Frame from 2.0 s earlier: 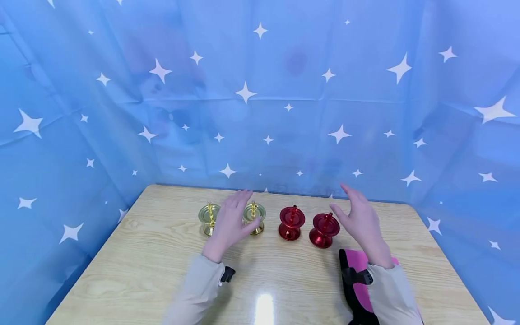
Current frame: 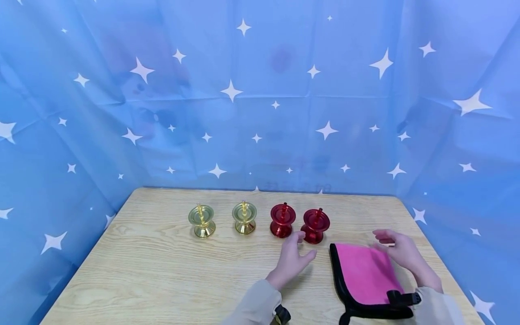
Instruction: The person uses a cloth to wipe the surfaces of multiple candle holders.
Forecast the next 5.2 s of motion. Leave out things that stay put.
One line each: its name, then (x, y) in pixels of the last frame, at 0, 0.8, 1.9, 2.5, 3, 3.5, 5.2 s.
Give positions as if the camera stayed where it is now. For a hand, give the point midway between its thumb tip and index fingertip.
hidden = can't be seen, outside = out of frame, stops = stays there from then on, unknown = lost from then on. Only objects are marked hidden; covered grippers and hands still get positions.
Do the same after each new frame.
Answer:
red candle holder: (314, 226) (314, 226) (318, 227) (319, 229) (323, 236) (318, 234) (302, 222)
pink cloth with black trim: (366, 277) (366, 277) (367, 275) (369, 277) (373, 277) (381, 263) (345, 232)
left hand: (317, 242) (321, 231) (324, 232) (327, 236) (329, 243) (325, 241) (305, 230)
right hand: (380, 240) (382, 251) (384, 255) (389, 253) (400, 254) (397, 235) (372, 206)

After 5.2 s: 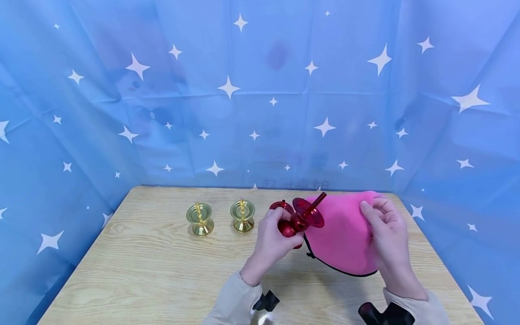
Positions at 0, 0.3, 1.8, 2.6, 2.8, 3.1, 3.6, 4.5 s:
red candle holder: (301, 219) (300, 215) (297, 213) (295, 209) stops
pink cloth with black trim: (343, 231) (334, 225) (317, 219) (317, 221) (312, 221) (313, 223) (313, 222) (324, 221)
left hand: (303, 228) (302, 223) (297, 220) (295, 217) stops
right hand: (371, 203) (358, 208) (333, 199) (333, 200) (324, 203) (318, 206) (323, 200) (339, 200)

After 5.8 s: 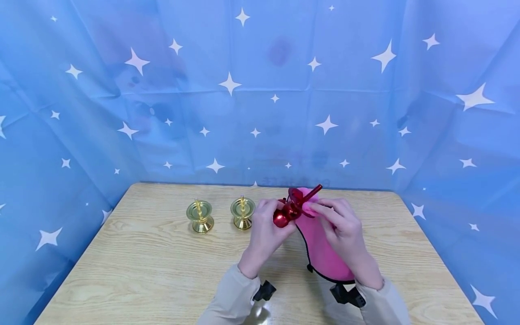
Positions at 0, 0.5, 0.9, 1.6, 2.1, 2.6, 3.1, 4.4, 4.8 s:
red candle holder: (293, 209) (296, 211) (291, 208) (293, 210) (297, 212) (303, 218) (297, 211) (296, 205) (301, 206)
pink cloth with black trim: (322, 241) (324, 234) (322, 248) (312, 251) (320, 234) (322, 235) (327, 243) (304, 258) (308, 257)
left hand: (296, 216) (299, 220) (294, 216) (294, 215) (299, 221) (304, 228) (300, 221) (301, 213) (305, 217)
right hand: (321, 208) (326, 203) (326, 212) (321, 215) (333, 208) (331, 205) (338, 217) (318, 214) (323, 212)

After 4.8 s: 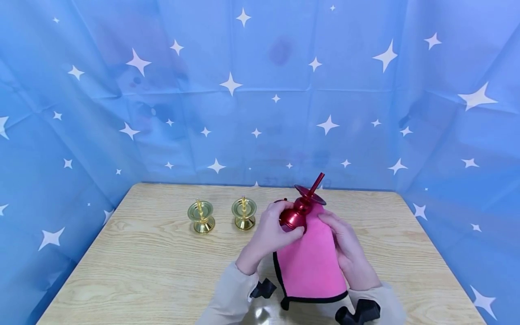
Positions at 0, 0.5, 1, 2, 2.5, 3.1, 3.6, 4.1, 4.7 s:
red candle holder: (302, 206) (308, 206) (308, 204) (299, 195) stops
pink cloth with black trim: (310, 257) (313, 259) (312, 257) (306, 250) (307, 247) (302, 249) (297, 252) (301, 254) (303, 250)
left hand: (306, 218) (311, 221) (308, 215) (296, 204) (292, 204) (293, 205) (290, 203) (291, 204) (293, 207)
right hand: (324, 213) (327, 213) (330, 211) (320, 214) (310, 219) (318, 211) (308, 217) (316, 205) (311, 207)

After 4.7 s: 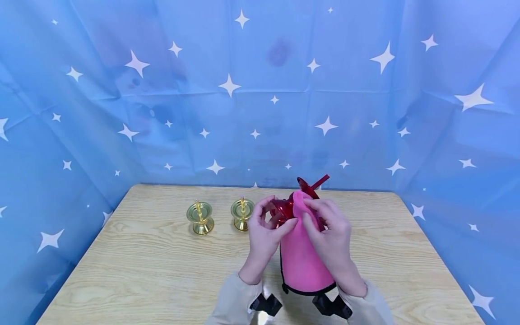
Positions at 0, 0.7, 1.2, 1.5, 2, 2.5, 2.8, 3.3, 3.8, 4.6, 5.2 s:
red candle holder: (297, 195) (292, 195) (290, 194) (289, 193) (292, 194) (290, 200) (288, 204) (294, 202) (306, 203) (320, 207) (321, 212)
pink cloth with black trim: (301, 250) (297, 253) (300, 254) (299, 253) (297, 246) (300, 249) (302, 253) (313, 252) (332, 256) (346, 262) (349, 265)
left hand: (292, 207) (287, 205) (286, 204) (284, 204) (287, 205) (293, 211) (295, 212) (303, 209) (316, 208) (330, 212) (330, 219)
right hand: (309, 207) (310, 208) (307, 213) (304, 216) (317, 204) (314, 209) (314, 212) (327, 213) (352, 218) (369, 225) (373, 226)

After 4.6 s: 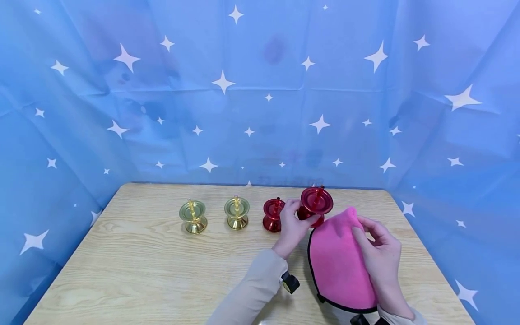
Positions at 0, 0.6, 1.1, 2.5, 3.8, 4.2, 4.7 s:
red candle holder: (314, 205) (315, 210) (319, 216) stops
left hand: (324, 210) (324, 217) (326, 223) (317, 228) (279, 221) stops

